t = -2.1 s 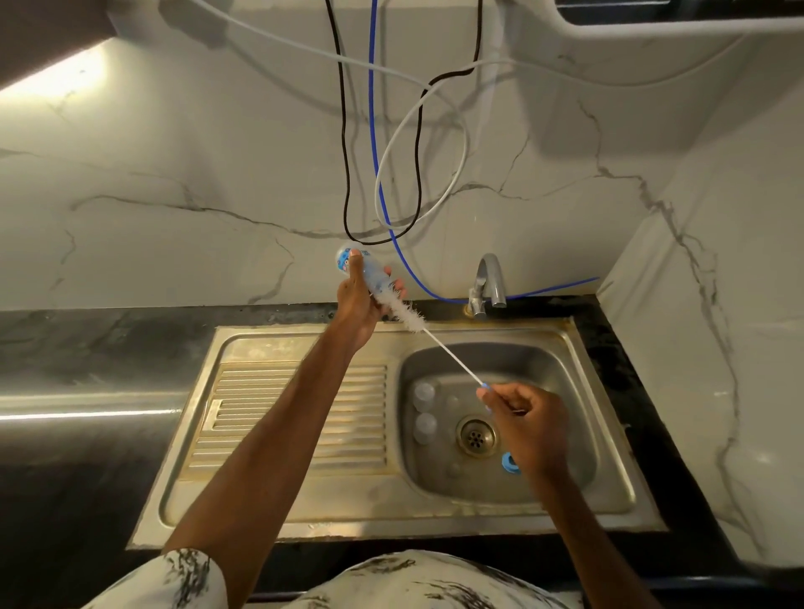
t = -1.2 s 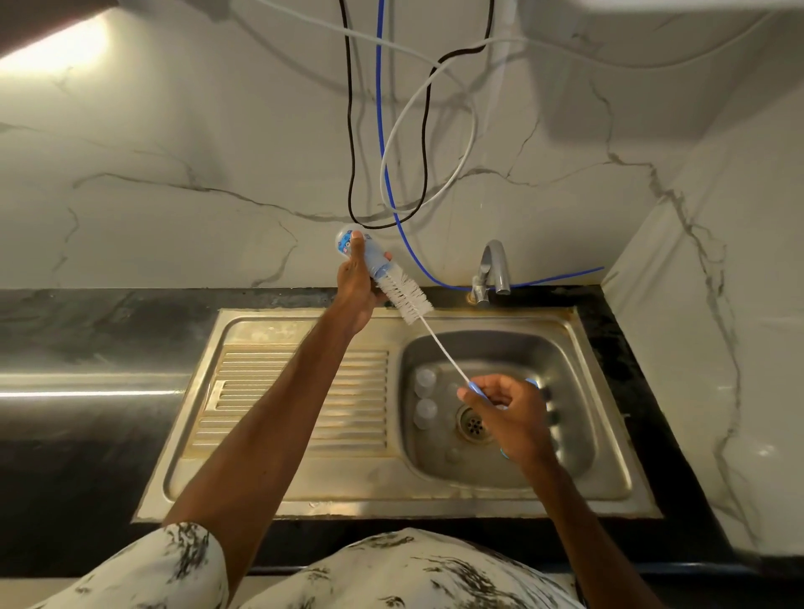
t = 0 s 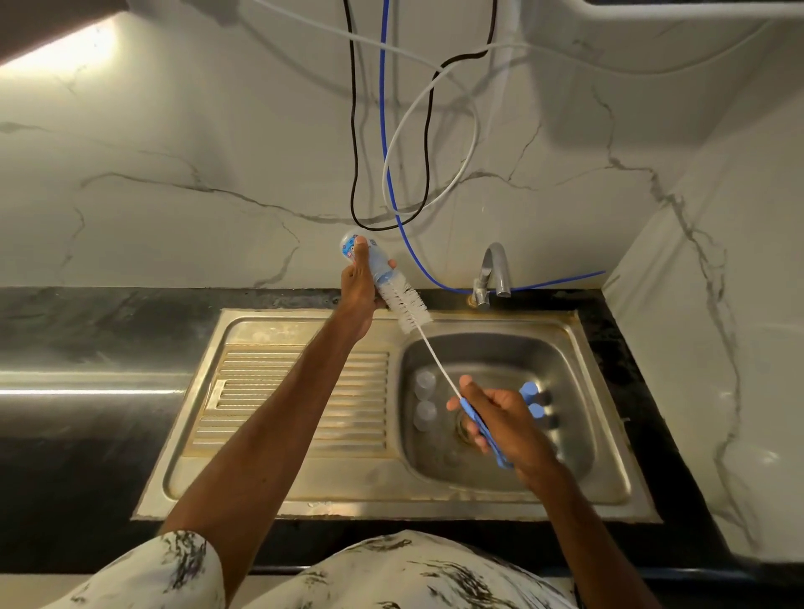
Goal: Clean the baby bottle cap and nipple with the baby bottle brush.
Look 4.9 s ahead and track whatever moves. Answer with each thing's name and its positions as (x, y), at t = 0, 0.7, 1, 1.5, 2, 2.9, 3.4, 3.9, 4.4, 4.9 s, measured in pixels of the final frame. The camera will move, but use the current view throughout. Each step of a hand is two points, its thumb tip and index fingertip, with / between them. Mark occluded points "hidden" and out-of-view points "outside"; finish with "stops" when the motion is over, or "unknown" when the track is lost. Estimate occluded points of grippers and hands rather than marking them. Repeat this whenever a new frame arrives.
blue and white bottle brush: (420, 329) (420, 324) (424, 325) (414, 337) (418, 329) (406, 326) (417, 314) (434, 311) (428, 321) (411, 339)
clear baby bottle with blue print: (371, 260) (365, 257) (360, 257) (353, 253) (361, 244) (361, 248) (369, 244) (380, 250) (372, 264) (357, 275)
left hand: (366, 247)/(378, 262) (353, 242)/(371, 256) (349, 240)/(375, 261) (335, 236)/(376, 255) (346, 228)/(369, 246) (345, 230)/(372, 243) (350, 234)/(380, 237) (355, 237)/(377, 242) (363, 244)/(351, 251) (346, 251)/(360, 259)
right hand: (462, 383)/(450, 411) (466, 379)/(466, 386) (472, 382)/(472, 382) (457, 402)/(446, 411) (465, 402)/(439, 402) (458, 394)/(446, 367) (465, 392)/(440, 368) (465, 390)/(438, 366) (481, 387)/(474, 360) (470, 396)/(453, 375)

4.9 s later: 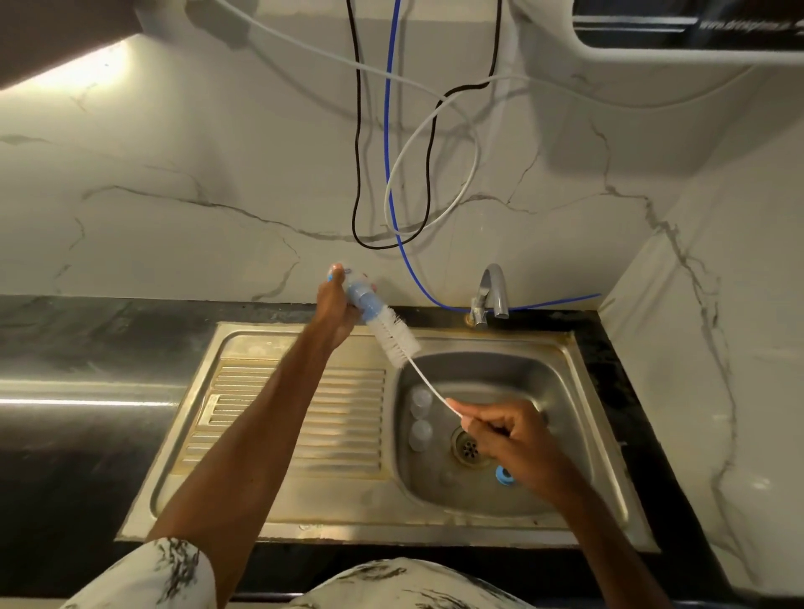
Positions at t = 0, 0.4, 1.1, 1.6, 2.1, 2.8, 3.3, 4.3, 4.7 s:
blue and white bottle brush: (410, 359) (418, 347) (432, 345) (432, 346) (438, 365) (439, 362) (438, 368) (434, 351) (435, 332)
clear baby bottle with blue print: (357, 293) (375, 285) (373, 280) (370, 280) (391, 308) (383, 307) (384, 315) (390, 340) (401, 330)
left hand: (346, 269)/(360, 277) (357, 271)/(380, 279) (353, 264)/(349, 274) (355, 263)/(346, 272) (388, 286)/(376, 292) (374, 291)/(388, 299) (379, 297)/(387, 305) (376, 321)/(398, 326) (393, 321)/(408, 321)
right hand: (467, 418)/(451, 396) (473, 420)/(449, 399) (468, 421)/(448, 408) (479, 412)/(460, 386) (504, 420)/(484, 402) (480, 427)/(480, 433) (497, 431)/(490, 423) (481, 418)/(464, 420) (463, 407)/(452, 394)

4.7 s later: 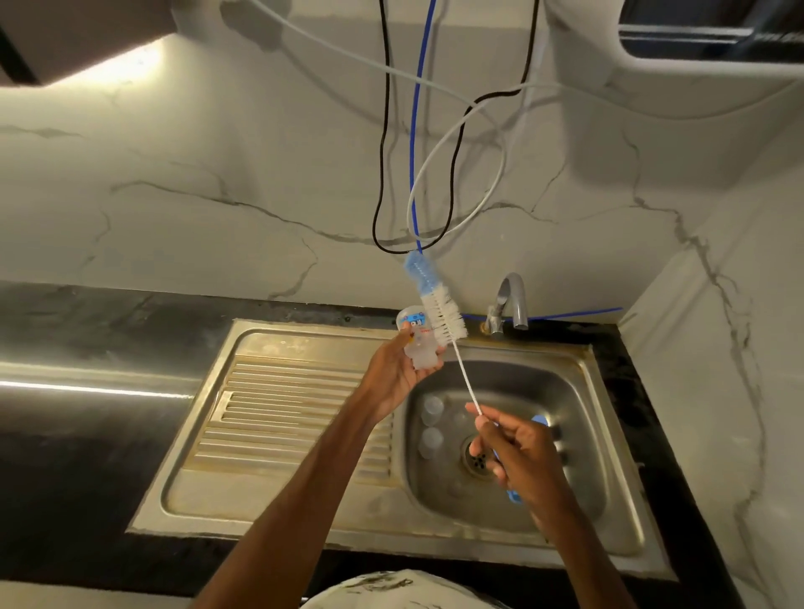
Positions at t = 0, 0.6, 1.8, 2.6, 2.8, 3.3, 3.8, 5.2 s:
blue and white bottle brush: (455, 343) (435, 348) (429, 355) (443, 359) (443, 349) (450, 362) (463, 368) (467, 334)
clear baby bottle with blue print: (418, 338) (411, 338) (406, 332) (419, 332) (416, 327) (420, 326) (424, 332) (441, 333)
left hand: (411, 328)/(426, 328) (403, 323)/(411, 320) (405, 312)/(394, 309) (416, 316)/(407, 308) (408, 308)/(401, 299) (419, 305)/(412, 300) (416, 303)/(416, 309) (423, 316)/(446, 322)
right hand: (481, 421)/(470, 407) (466, 423)/(454, 443) (462, 422)/(447, 436) (468, 424)/(453, 445) (473, 417)/(458, 436) (479, 435)/(464, 463) (487, 441)/(473, 470) (480, 409)/(467, 438)

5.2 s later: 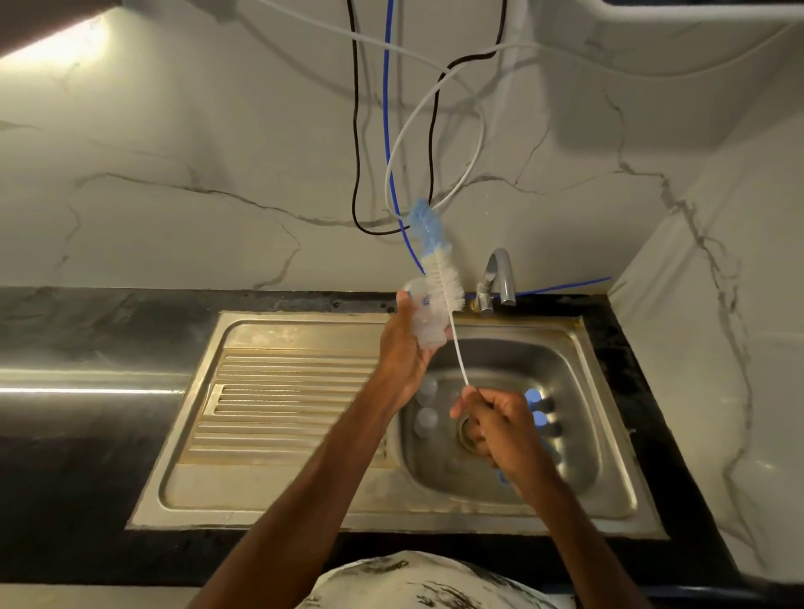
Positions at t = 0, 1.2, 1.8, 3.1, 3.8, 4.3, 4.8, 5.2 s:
blue and white bottle brush: (451, 313) (441, 342) (445, 322) (459, 316) (452, 339) (451, 328) (462, 315) (465, 310)
clear baby bottle with blue print: (426, 314) (411, 318) (412, 316) (434, 325) (421, 327) (435, 329) stops
left hand: (406, 297)/(431, 302) (403, 290)/(416, 298) (395, 294)/(420, 298) (421, 302)/(440, 309) (413, 299)/(439, 305) (421, 306)/(438, 310) (417, 297)/(441, 299) (424, 306)/(440, 305)
right hand: (467, 388)/(455, 417) (464, 421)/(454, 456) (468, 397)/(458, 431) (479, 396)/(470, 431) (471, 415)/(462, 450) (474, 407)/(466, 442) (478, 391)/(468, 426) (480, 383)/(470, 417)

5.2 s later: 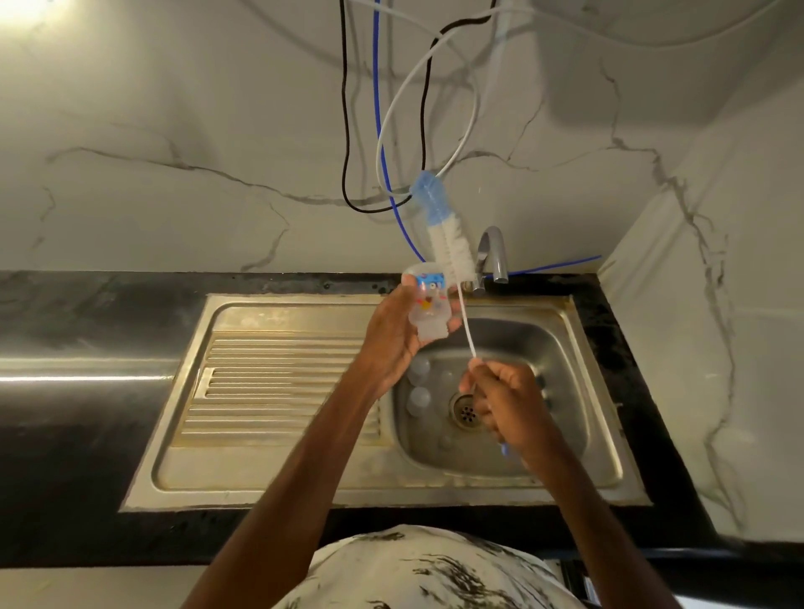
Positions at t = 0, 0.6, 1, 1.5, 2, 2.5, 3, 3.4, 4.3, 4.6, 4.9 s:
blue and white bottle brush: (460, 286) (447, 298) (437, 291) (432, 312) (448, 308) (453, 311) (450, 322) (445, 311) (440, 282) (441, 290) (437, 307)
clear baby bottle with blue print: (428, 301) (427, 312) (436, 311) (407, 305) (414, 303) (417, 306) (406, 310) (396, 305) (402, 301) (398, 298) (394, 302)
left hand: (419, 283)/(435, 282) (447, 327)/(428, 285) (454, 324)/(441, 291) (431, 313)/(408, 276) (437, 318)/(414, 277) (438, 324)/(414, 276) (426, 306)/(416, 286) (410, 294)/(408, 291) (422, 281)/(420, 289) (417, 279)/(414, 287) (411, 282)/(410, 290)
right hand: (475, 359)/(465, 392) (481, 369)/(474, 407) (471, 363)/(462, 398) (470, 384)/(463, 420) (479, 379)/(470, 418) (482, 382)/(475, 421) (480, 392)/(473, 431) (474, 383)/(463, 417) (460, 356)/(447, 389) (457, 364)/(445, 394) (456, 380)/(445, 415)

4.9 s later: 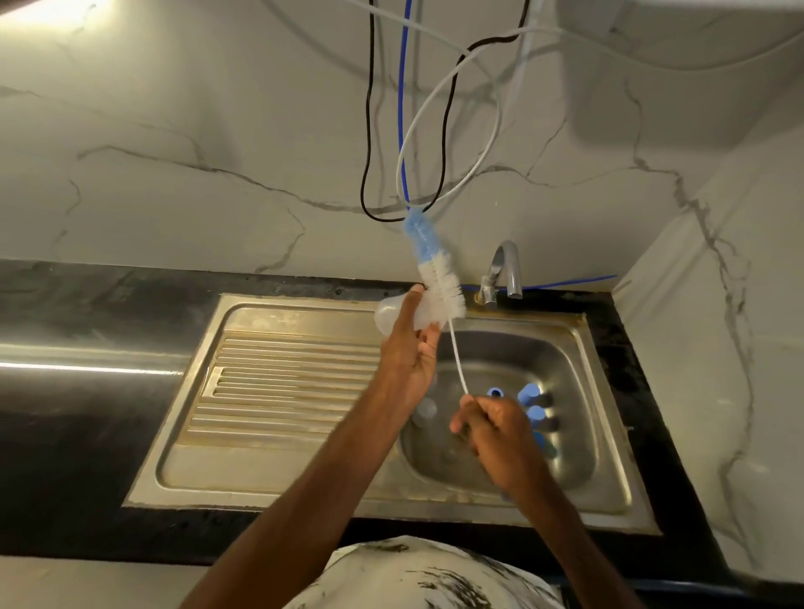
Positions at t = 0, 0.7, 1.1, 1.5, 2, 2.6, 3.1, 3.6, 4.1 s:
blue and white bottle brush: (451, 320) (444, 331) (458, 332) (492, 319) (490, 375) (495, 394) (502, 394) (504, 395) (479, 385)
clear baby bottle with blue print: (407, 313) (398, 310) (405, 312) (441, 350) (448, 430) hidden hidden (444, 440) (444, 440)
left hand: (425, 294)/(424, 301) (420, 290)/(416, 304) (430, 296)/(421, 307) (449, 332)/(447, 337) (457, 449)/(447, 414) (433, 450)/(437, 426) (461, 458)/(464, 435) (461, 445)/(466, 440) (454, 406)/(457, 416)
right hand: (467, 396)/(454, 431) (465, 406)/(454, 442) (472, 407)/(460, 440) (506, 380)/(492, 407) (499, 426)/(486, 447) (504, 439)/(493, 457) (512, 439)/(501, 455) (514, 441)/(505, 456) (504, 444)/(495, 467)

